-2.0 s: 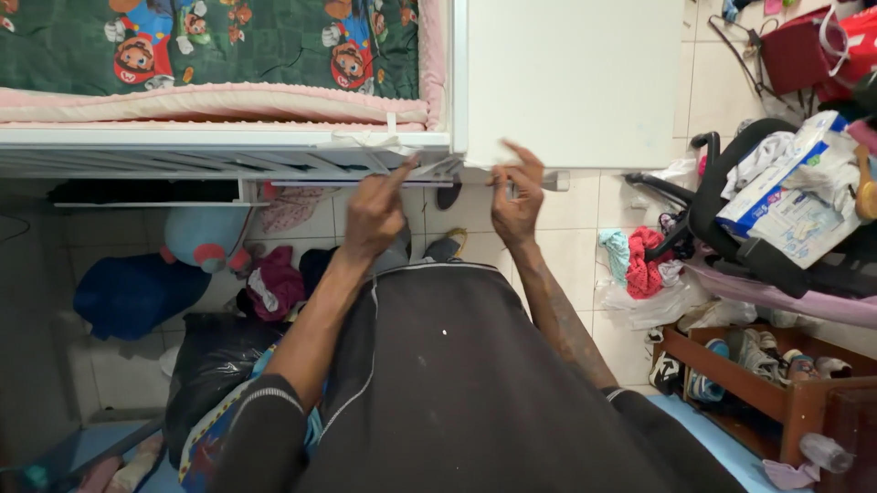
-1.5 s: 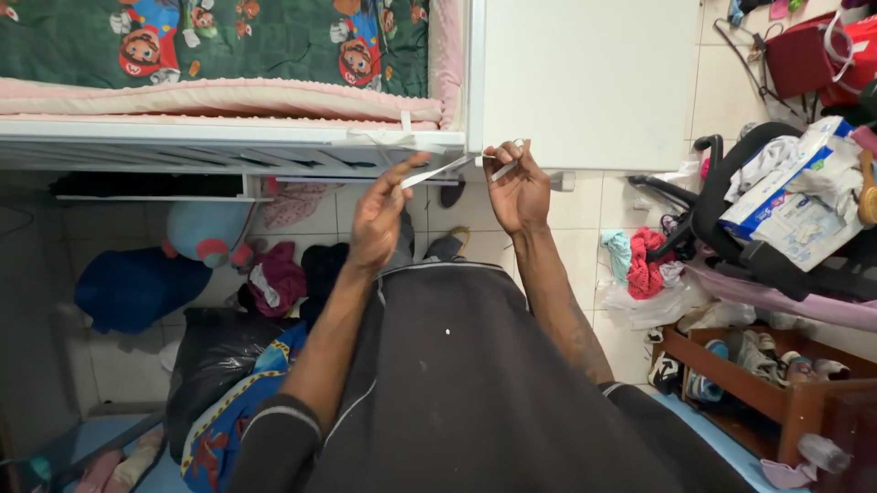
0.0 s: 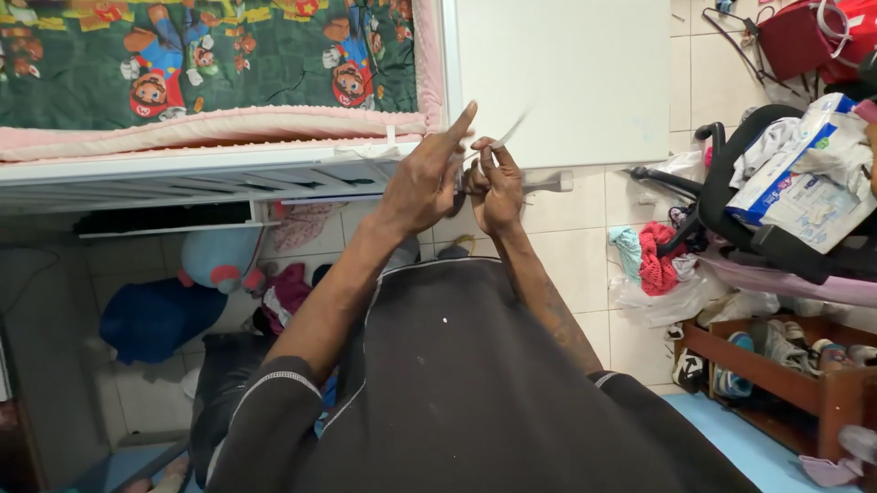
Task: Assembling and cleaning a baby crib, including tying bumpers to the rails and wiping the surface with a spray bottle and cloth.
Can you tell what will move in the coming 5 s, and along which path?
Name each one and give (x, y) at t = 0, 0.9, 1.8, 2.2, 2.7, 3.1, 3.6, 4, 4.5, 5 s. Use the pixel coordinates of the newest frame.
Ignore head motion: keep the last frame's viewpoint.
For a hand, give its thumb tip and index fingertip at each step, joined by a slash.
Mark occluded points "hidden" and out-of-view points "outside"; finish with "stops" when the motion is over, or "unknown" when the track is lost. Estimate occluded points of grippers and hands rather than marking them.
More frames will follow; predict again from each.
white bumper tie ribbon: (473, 155) (459, 168) (473, 165) (471, 173) (474, 163) (469, 168) stops
left hand: (455, 165)/(473, 105) (442, 166)/(460, 157) (457, 175)/(461, 160) (454, 175)/(461, 163) (460, 185)/(466, 178) (461, 174)/(458, 139) (459, 173)/(449, 151) (457, 171)/(457, 165) (447, 180)/(464, 154) (445, 178)/(454, 160)
right hand: (486, 150)/(473, 148) (471, 167)/(458, 172) (485, 168)/(474, 166) (494, 181)/(483, 179) (501, 139)/(498, 126) (470, 183)/(486, 158) (466, 178)/(466, 159) (465, 172)/(464, 165) (481, 169)/(473, 159) (471, 172)/(465, 166)

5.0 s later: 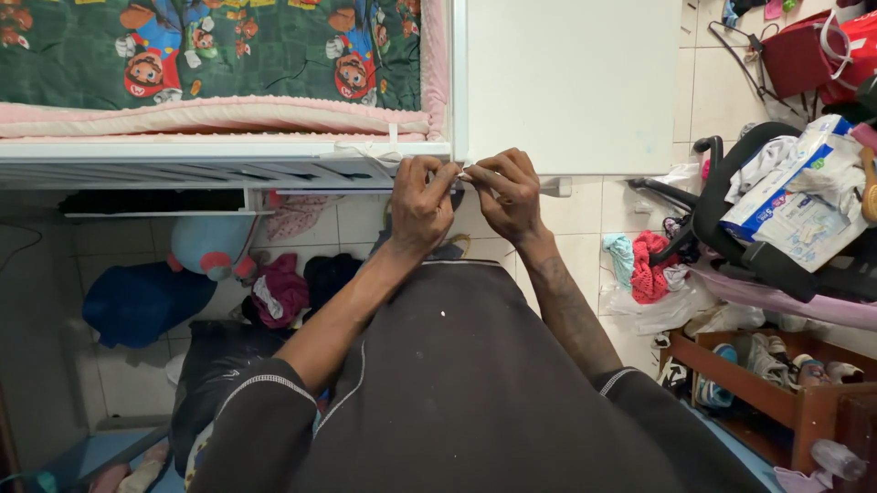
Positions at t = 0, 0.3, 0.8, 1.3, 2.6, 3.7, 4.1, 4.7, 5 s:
left hand: (445, 183)/(455, 165) (447, 188)/(456, 170) (444, 187)/(462, 165) (458, 185)/(454, 175) (464, 184)/(461, 170) (434, 195)/(440, 180) (429, 197)/(440, 185) (456, 225)/(452, 223) (473, 230)/(470, 226)
right hand: (471, 179)/(466, 172) (468, 175)/(469, 167) (477, 176)/(467, 169) (474, 177)/(466, 170) (474, 177)/(466, 168) (479, 152)/(475, 151) (483, 146)/(477, 150) (494, 164)/(486, 171) (465, 201)/(455, 208)

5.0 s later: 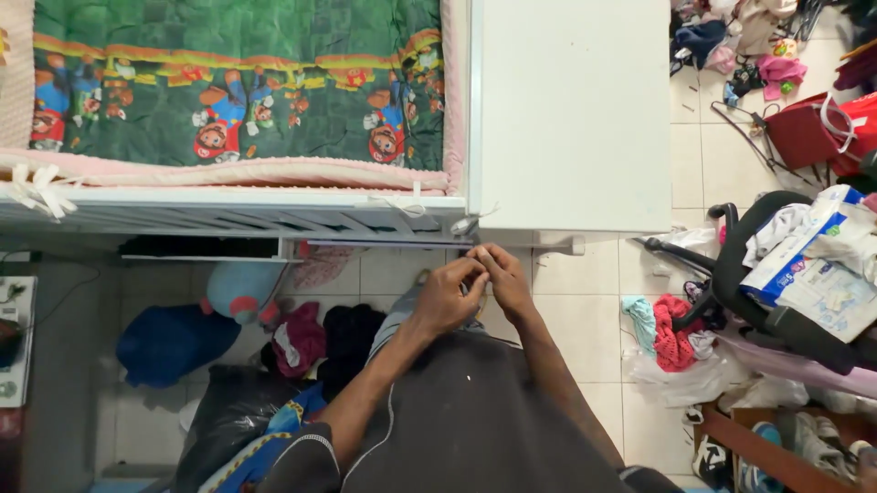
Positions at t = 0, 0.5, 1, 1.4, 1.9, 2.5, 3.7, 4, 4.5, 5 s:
left hand: (486, 276)/(484, 272) (490, 279)/(486, 276) (565, 309)/(561, 305) (708, 362)/(702, 357) (847, 381)/(842, 372) outside outside outside outside outside
right hand: (480, 251)/(471, 258) (494, 246)/(483, 250) (565, 290)/(552, 288) (694, 336)/(674, 332) (823, 353)/(802, 348) outside outside outside outside outside

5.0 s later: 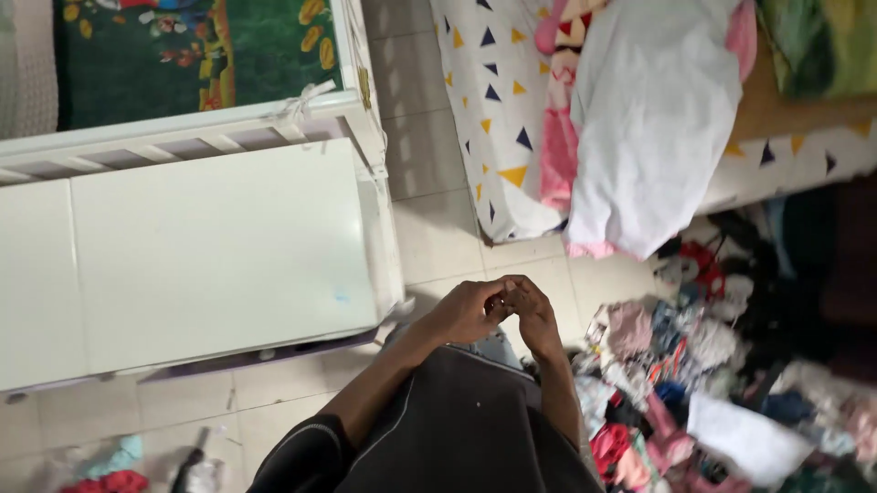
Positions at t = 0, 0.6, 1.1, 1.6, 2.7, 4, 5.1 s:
left hand: (509, 315)/(506, 303) (464, 156)/(458, 155) (345, 62)/(336, 60) (341, 51)/(319, 62) (354, 140)/(348, 154) (286, 79)/(285, 91) outside
right hand: (512, 288)/(499, 287) (449, 143)/(440, 154) outside (268, 4)/(270, 13) (290, 154)/(267, 179) (296, 64)/(297, 68) outside

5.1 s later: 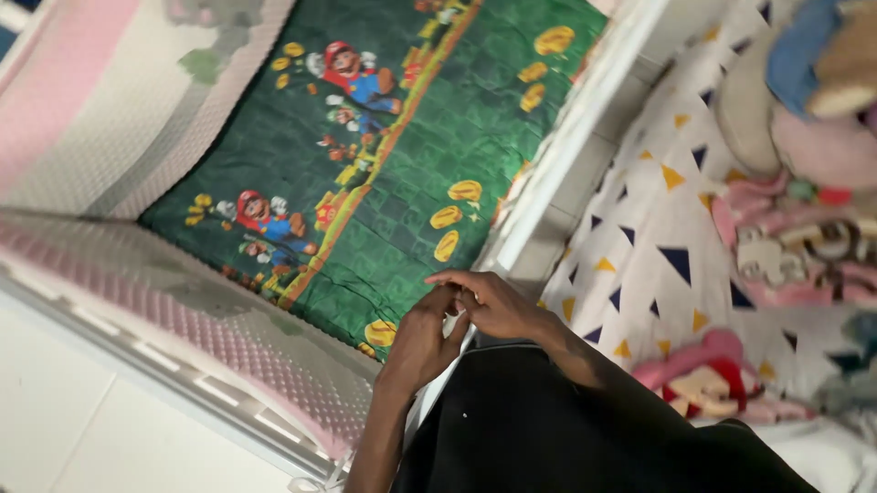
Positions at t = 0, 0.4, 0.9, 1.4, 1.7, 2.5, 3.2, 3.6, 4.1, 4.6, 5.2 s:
white blanket: (809, 452) (809, 452) (809, 452) (809, 452) (637, 492) (594, 375) (686, 466) (638, 471) stops
left hand: (468, 315)/(462, 296) (578, 370)/(592, 335) (743, 473)/(773, 437) outside/(809, 485) outside (760, 472)/(771, 458) outside outside outside outside outside
right hand: (468, 309)/(428, 282) (561, 335)/(546, 322) (686, 410)/(695, 391) outside (633, 484)/outside (612, 413)/(617, 420) outside outside outside outside outside

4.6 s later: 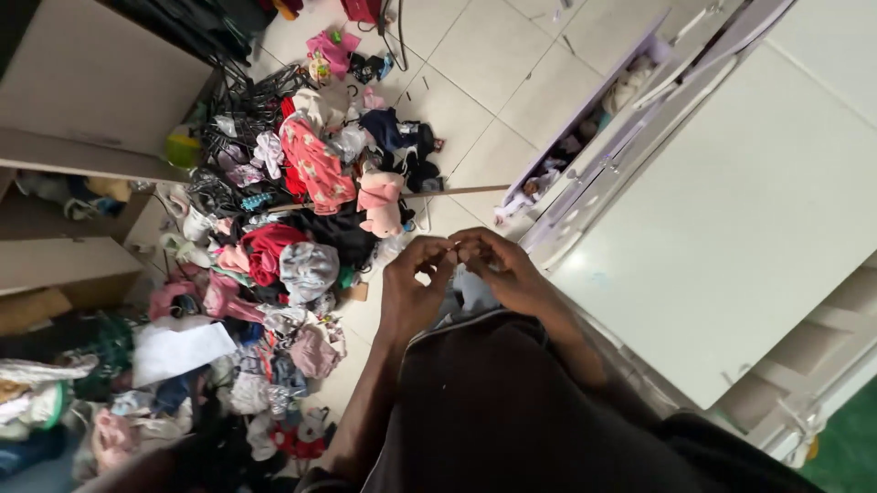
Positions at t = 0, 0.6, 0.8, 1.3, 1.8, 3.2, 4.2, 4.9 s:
pink spray bottle: hidden hidden hidden outside outside outside (604, 379) outside
small blue and white cloth: hidden hidden hidden hidden hidden hidden (497, 336) (598, 482)
left hand: (454, 264)/(453, 251) (490, 57)/(489, 42) outside outside outside outside (523, 352)/(598, 389) outside
right hand: (466, 266)/(456, 248) (478, 31)/(463, 37) outside outside outside (495, 52)/(506, 50) (480, 313)/(490, 313) outside/(608, 478)

